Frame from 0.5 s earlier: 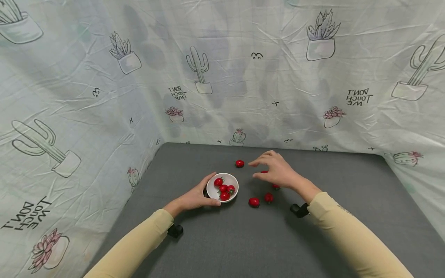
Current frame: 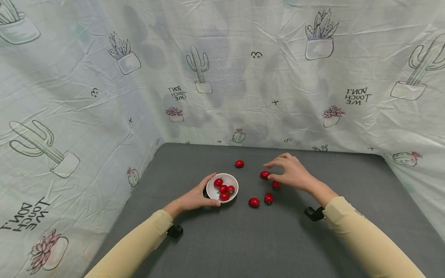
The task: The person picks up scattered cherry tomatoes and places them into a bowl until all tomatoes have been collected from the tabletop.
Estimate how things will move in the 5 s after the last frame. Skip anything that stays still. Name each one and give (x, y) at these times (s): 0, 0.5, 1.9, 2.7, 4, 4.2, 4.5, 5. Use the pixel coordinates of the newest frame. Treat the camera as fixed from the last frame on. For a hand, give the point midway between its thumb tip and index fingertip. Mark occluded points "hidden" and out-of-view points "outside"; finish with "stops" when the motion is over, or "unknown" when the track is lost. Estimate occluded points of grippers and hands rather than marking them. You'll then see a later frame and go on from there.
red cherry tomato: (276, 185) (276, 185) (276, 185) (273, 183) (261, 175) (256, 173) (248, 172) (239, 170)
right hand: (265, 173) (274, 183) (273, 182) (272, 184) (260, 177) (253, 175) (246, 173) (236, 171)

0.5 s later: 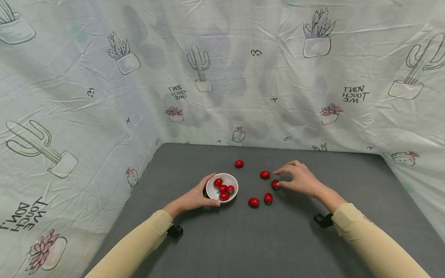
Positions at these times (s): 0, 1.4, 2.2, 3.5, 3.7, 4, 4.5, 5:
red cherry tomato: (275, 185) (275, 185) (273, 181) (262, 173) (257, 171) (249, 169) (240, 168) (233, 169)
right hand: (275, 180) (273, 180) (272, 182) (260, 175) (254, 173) (246, 171) (237, 169) (230, 171)

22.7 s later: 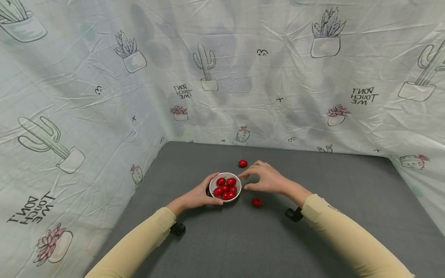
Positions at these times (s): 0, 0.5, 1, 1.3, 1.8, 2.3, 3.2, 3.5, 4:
red cherry tomato: (257, 202) (257, 202) (257, 202) (257, 202) (257, 202) (257, 202) (257, 202) (257, 201) (258, 192)
right hand: (240, 184) (250, 187) (258, 198) (259, 202) (258, 205) (256, 205) (255, 205) (255, 205) (256, 195)

